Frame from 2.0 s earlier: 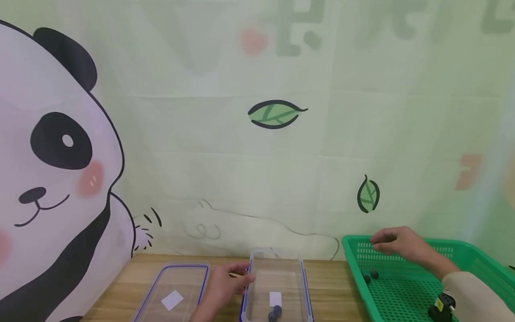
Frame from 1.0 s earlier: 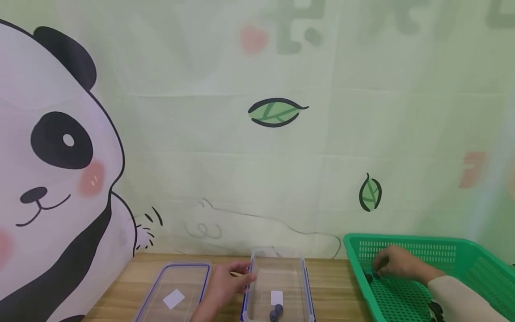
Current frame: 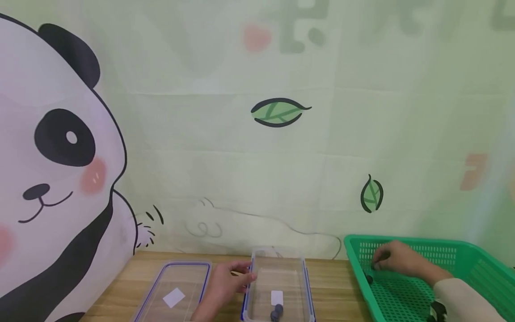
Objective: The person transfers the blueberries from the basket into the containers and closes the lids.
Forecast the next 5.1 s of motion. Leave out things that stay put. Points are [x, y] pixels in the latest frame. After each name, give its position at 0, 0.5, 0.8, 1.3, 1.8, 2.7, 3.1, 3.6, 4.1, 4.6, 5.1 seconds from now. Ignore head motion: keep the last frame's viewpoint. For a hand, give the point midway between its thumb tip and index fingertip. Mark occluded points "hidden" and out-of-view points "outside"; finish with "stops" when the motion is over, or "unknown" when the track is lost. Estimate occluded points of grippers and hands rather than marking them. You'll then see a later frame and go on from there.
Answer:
dark blueberry: [376, 267] [367, 235] [358, 232] [334, 244] [308, 261] [277, 310] [275, 315] [275, 286] stops
right hand: [361, 257] [355, 231] [347, 226] [326, 237] [302, 252] [275, 297] [276, 303] [276, 300] [291, 275] [316, 253] [343, 238]

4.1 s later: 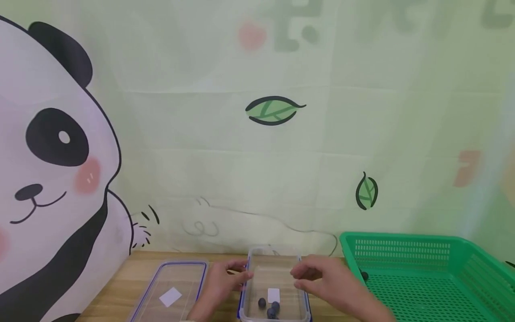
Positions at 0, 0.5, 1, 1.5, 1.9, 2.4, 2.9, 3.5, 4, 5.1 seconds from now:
dark blueberry: [365, 276] [365, 276] [365, 276] [365, 276] [365, 276] [365, 276] [365, 276] [366, 276] [366, 277] [347, 227]
right hand: [287, 272] [312, 251] [338, 235] [353, 224] [357, 232] [355, 253] [352, 264] [356, 264] [355, 266] [337, 222]

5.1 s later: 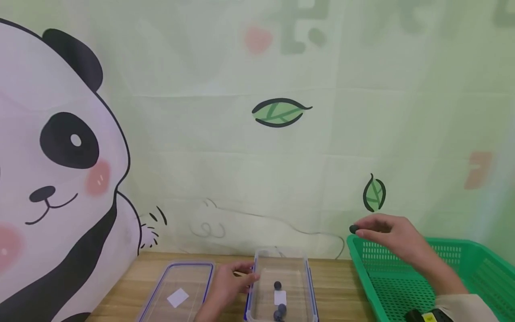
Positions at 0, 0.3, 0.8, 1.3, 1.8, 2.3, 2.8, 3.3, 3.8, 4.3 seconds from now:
dark blueberry: [354, 229] [340, 235] [319, 251] [287, 279] [269, 309] [269, 319] [268, 315] stops
right hand: [344, 224] [332, 230] [313, 245] [283, 271] [268, 296] [267, 299] [277, 281] [309, 250] [338, 237] [358, 223]

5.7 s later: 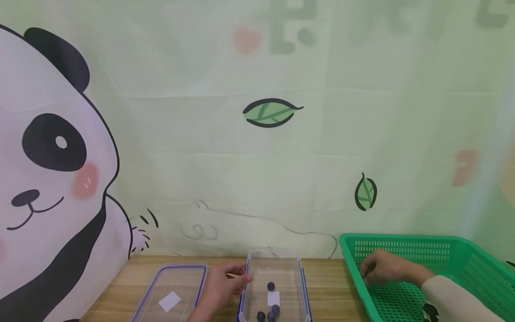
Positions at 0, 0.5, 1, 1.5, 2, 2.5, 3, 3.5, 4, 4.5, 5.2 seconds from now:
dark blueberry: hidden hidden hidden [362, 245] [345, 235] [315, 251] [298, 265] [279, 286] [261, 313] hidden hidden
right hand: [352, 271] [354, 275] [347, 261] [347, 236] [333, 227] [307, 241] [291, 253] [274, 273] [256, 297] [255, 302] [268, 279]

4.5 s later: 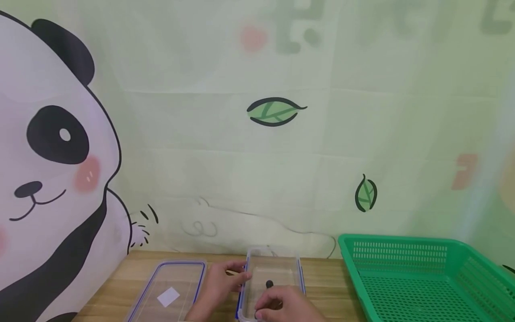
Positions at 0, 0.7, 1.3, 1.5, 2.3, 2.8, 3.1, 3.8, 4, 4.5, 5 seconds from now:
dark blueberry: hidden hidden hidden hidden hidden hidden hidden hidden hidden [357, 252] [354, 231]
right hand: [254, 300] [268, 277] [301, 249] [312, 243] [349, 231] [350, 250] [350, 263] [350, 271] [350, 270] [347, 244] [342, 227]

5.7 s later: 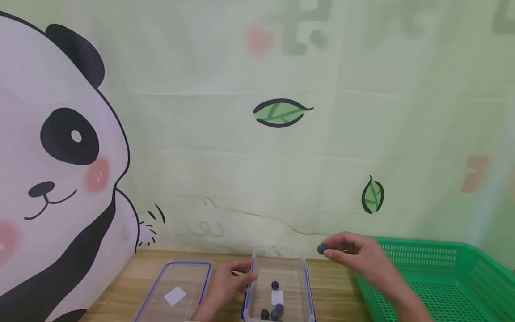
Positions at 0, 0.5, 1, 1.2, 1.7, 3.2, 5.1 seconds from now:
dark blueberry: [322, 249] [299, 265] [272, 300] [267, 311] [265, 314] [265, 319] [265, 319]
right hand: [315, 242] [294, 257] [269, 287] [265, 296] [263, 298] [318, 241] unknown

